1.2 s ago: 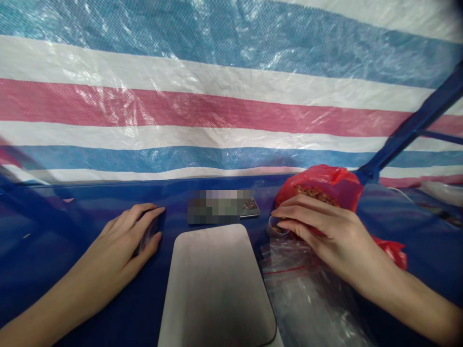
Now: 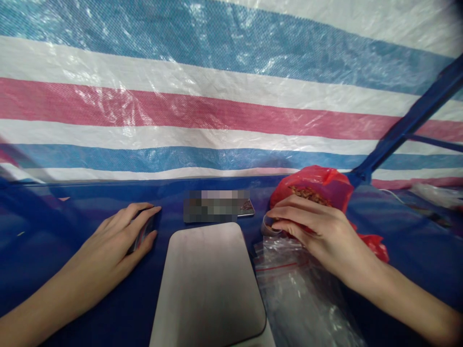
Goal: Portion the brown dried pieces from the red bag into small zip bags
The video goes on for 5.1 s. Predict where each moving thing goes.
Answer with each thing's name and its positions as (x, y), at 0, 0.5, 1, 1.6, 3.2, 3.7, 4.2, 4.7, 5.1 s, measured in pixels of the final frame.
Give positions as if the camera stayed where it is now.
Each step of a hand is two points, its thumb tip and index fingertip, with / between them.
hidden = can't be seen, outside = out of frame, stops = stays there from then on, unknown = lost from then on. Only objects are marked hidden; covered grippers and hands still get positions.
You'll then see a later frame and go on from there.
right hand: (277, 224)/(267, 223) (278, 224)/(268, 223) (279, 230)/(266, 224) (277, 225)/(264, 219) (303, 205)/(298, 210) (312, 202)/(308, 200) (275, 225)/(270, 225) (269, 224)/(262, 210) (285, 205)/(280, 207)

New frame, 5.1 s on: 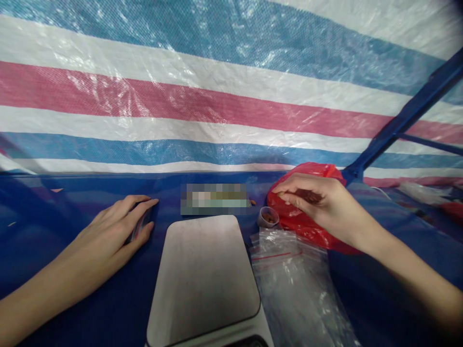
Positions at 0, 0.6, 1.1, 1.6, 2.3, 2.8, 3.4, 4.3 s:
small clear plastic cup: (268, 219) (268, 219) (268, 219) (268, 219) (270, 202) (258, 215) stops
brown dried piece: (253, 203) (253, 203) (253, 202) (269, 212) hidden hidden hidden hidden
right hand: (281, 197)/(276, 199) (271, 196)/(261, 201) (253, 199)/(252, 204) (270, 213)/(270, 218) (269, 204)/(263, 180) (269, 212)/(259, 208) (270, 196)/(265, 194) (293, 195)/(289, 203)

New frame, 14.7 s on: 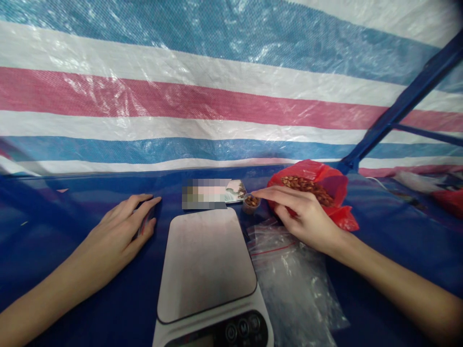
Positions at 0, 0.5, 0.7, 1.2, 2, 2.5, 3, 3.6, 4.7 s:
right hand: (278, 202)/(251, 197) (281, 201)/(251, 192) (280, 203)/(249, 194) (268, 209)/(241, 202) (283, 191)/(273, 187) (289, 192)/(279, 186) (294, 185)/(286, 187) (289, 183)/(285, 184) (261, 204)/(243, 199)

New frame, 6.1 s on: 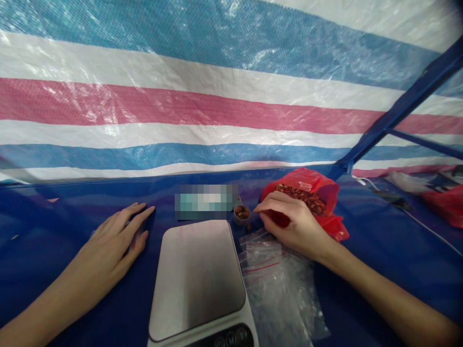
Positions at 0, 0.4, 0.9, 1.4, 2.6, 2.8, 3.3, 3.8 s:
right hand: (262, 213)/(255, 218) (247, 228)/(246, 224) (251, 209)/(243, 203) (257, 208)/(241, 203) (240, 230)/(223, 212) (241, 224)/(225, 207) (246, 218)/(233, 199) (282, 194)/(275, 192)

